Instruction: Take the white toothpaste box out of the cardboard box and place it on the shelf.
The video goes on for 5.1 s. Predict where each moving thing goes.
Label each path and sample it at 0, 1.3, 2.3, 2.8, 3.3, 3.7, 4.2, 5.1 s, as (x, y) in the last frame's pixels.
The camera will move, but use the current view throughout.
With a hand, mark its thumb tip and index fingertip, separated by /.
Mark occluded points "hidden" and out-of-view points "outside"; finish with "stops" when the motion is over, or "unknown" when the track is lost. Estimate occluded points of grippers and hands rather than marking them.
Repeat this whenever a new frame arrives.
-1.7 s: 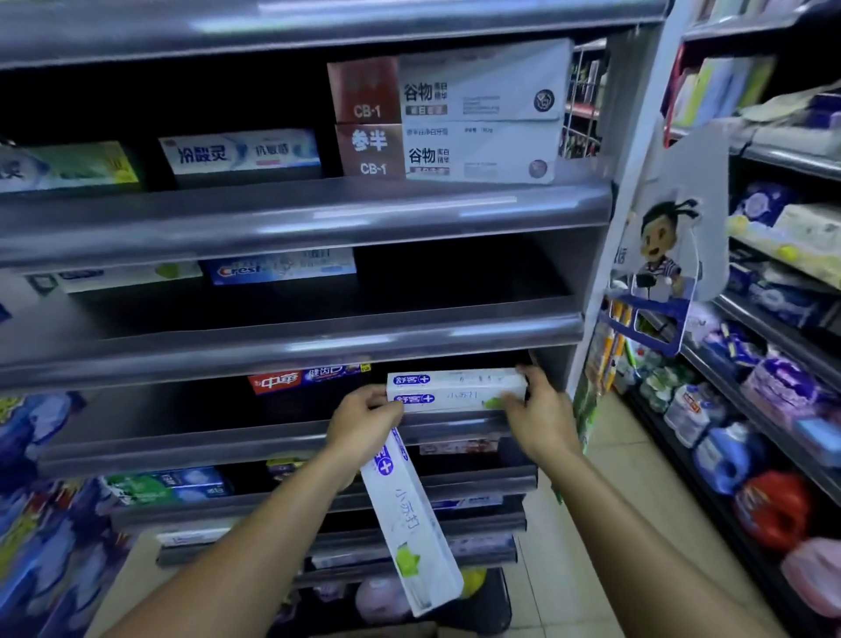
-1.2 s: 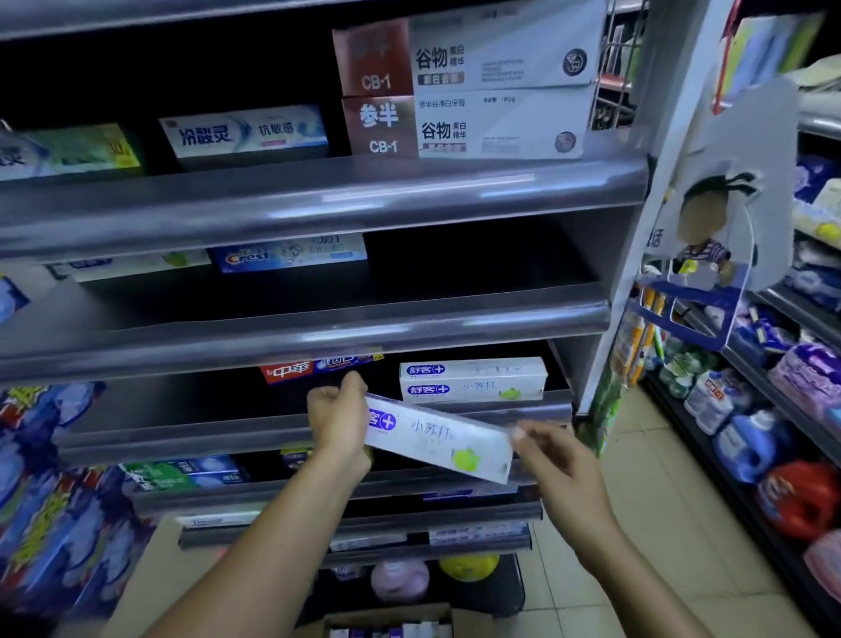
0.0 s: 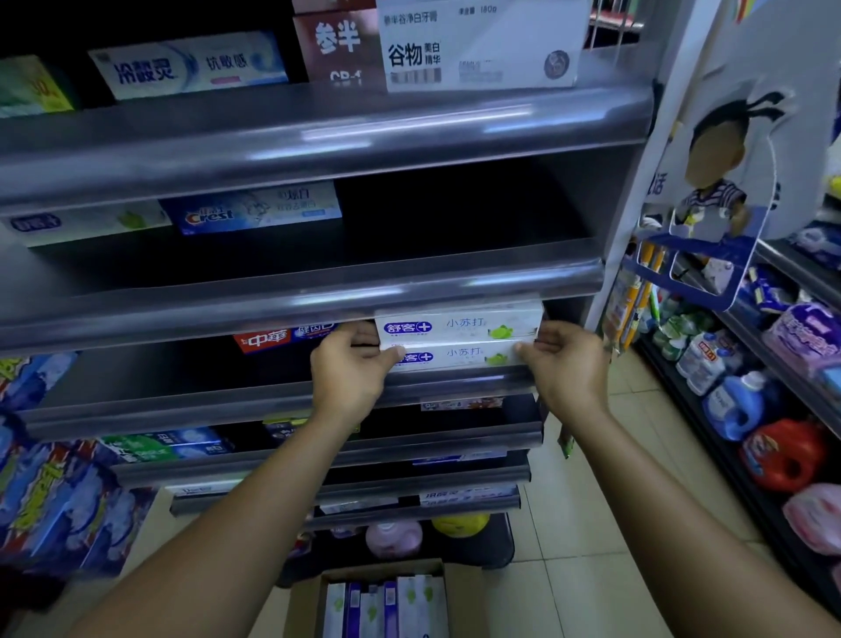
white toothpaste box: (457, 357) (447, 328) stops
white toothpaste box: (459, 325) (448, 306) stops
white toothpaste box: (334, 610) (334, 610) (334, 610) (325, 615) (322, 617) (325, 620) (404, 616) (367, 590)
white toothpaste box: (407, 606) (407, 606) (407, 606) (407, 606) (407, 606) (407, 606) (405, 611) (343, 633)
left hand: (403, 350)/(384, 336) (278, 564)/(273, 549) outside outside outside outside outside (321, 633)/outside
right hand: (518, 344)/(527, 331) (402, 544)/(395, 527) outside outside outside (392, 609)/(398, 607) (440, 620)/(441, 616) (406, 591)/(408, 589)

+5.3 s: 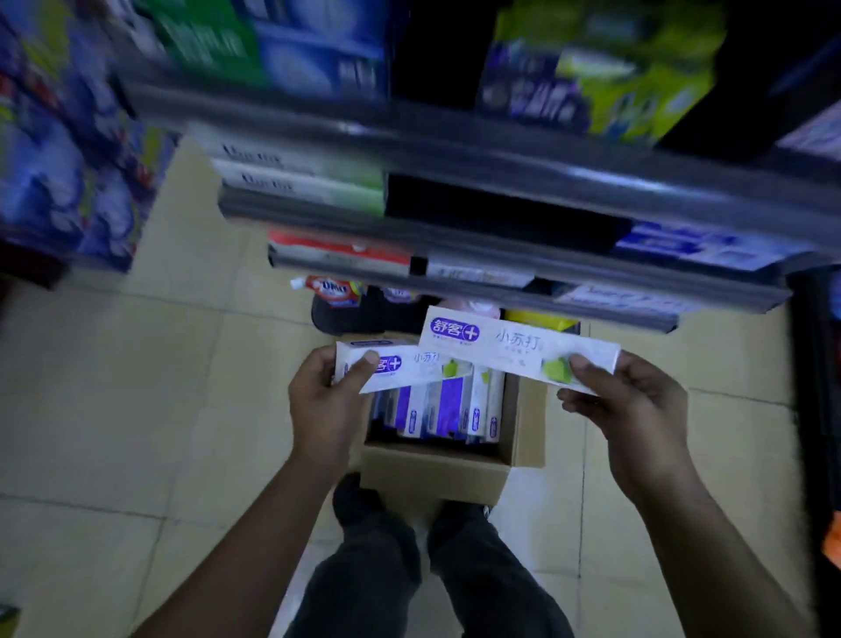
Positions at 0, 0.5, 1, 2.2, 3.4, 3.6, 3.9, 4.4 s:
white toothpaste box: (519, 349) hidden hidden outside outside outside outside outside
white toothpaste box: (405, 364) (430, 151) outside outside outside outside outside outside

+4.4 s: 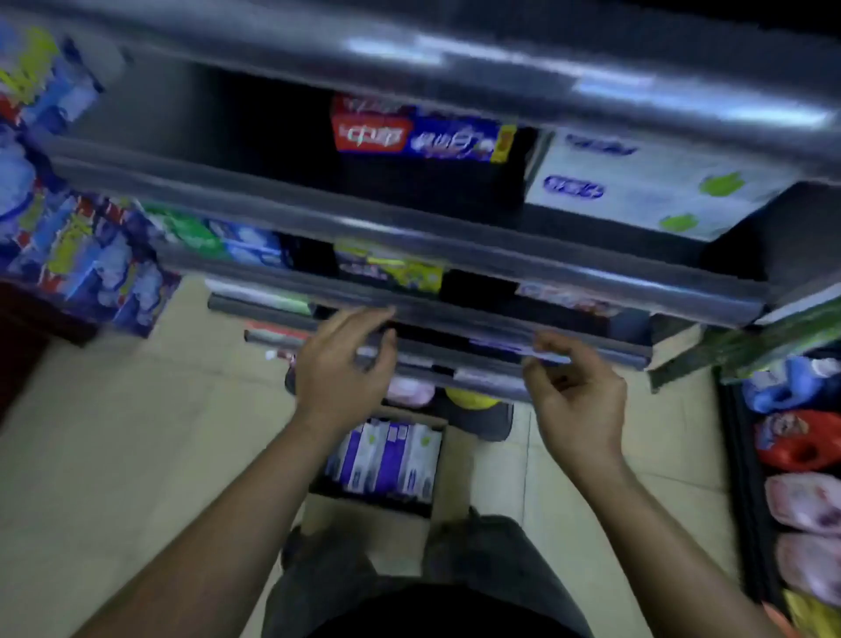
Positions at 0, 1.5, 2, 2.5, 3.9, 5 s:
white toothpaste box: (415, 460) (411, 458) (434, 447) (456, 435) (587, 320) (655, 214)
white toothpaste box: (431, 466) hidden (428, 454) (430, 459) (322, 376) (485, 345)
left hand: (381, 328)/(386, 310) (407, 491)/(400, 481) (416, 482)/(412, 484) (447, 482)/(426, 479) (334, 263)/(353, 230) (578, 247)/(582, 199)
right hand: (530, 358)/(536, 338) (430, 454)/(437, 433) unknown

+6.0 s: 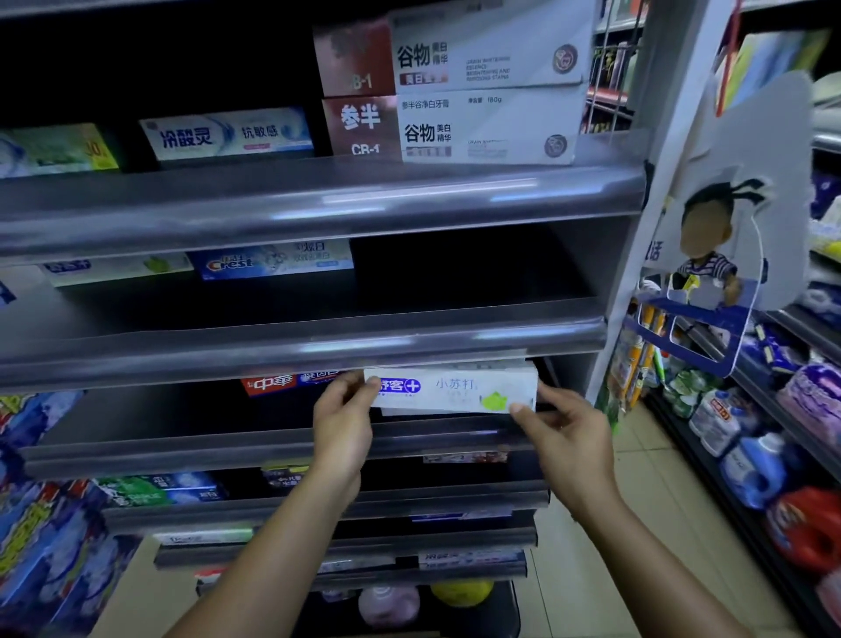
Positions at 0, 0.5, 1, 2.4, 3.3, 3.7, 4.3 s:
white toothpaste box: (451, 388) (453, 373) (455, 367) hidden hidden hidden hidden
left hand: (373, 379)/(370, 373) (390, 389)/(382, 382) (399, 386)/(376, 379) outside outside outside outside
right hand: (517, 405)/(528, 380) (518, 387)/(531, 367) (515, 372)/(522, 371) outside outside outside outside

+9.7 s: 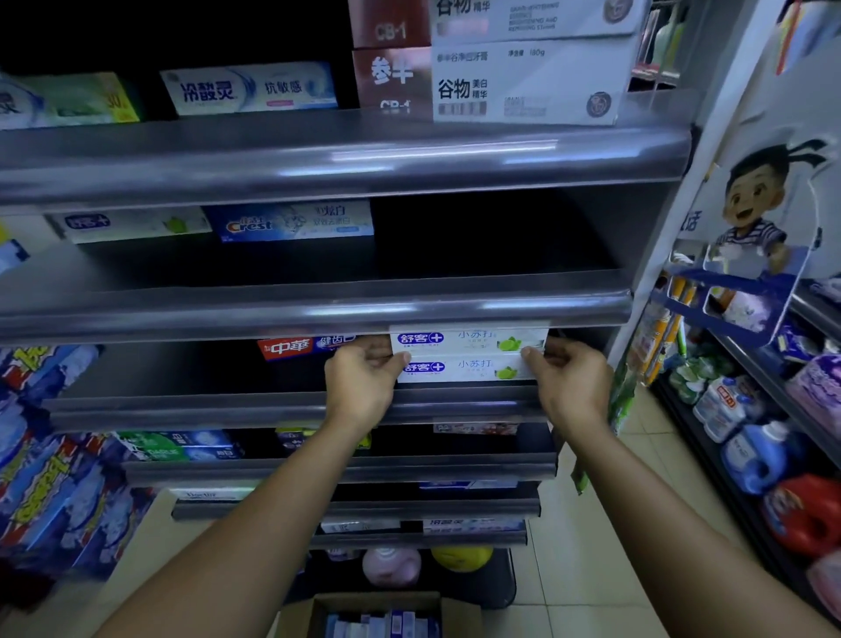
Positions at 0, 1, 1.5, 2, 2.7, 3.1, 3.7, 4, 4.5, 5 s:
white toothpaste box: (467, 367) hidden hidden hidden hidden hidden hidden hidden (406, 371) (406, 371)
white toothpaste box: (469, 339) hidden hidden hidden hidden hidden hidden hidden (387, 342) (387, 342)
white toothpaste box: hidden outside outside outside outside outside outside (344, 621) (243, 504) (152, 358)
white toothpaste box: hidden outside outside outside outside outside outside outside (112, 577) outside
left hand: (407, 356)/(393, 345) outside outside outside outside outside outside outside (71, 550)/(55, 545) outside
right hand: (527, 348)/(539, 345) outside outside outside outside outside outside (353, 615)/(380, 615) (265, 494)/(283, 474) (131, 355)/(187, 318)

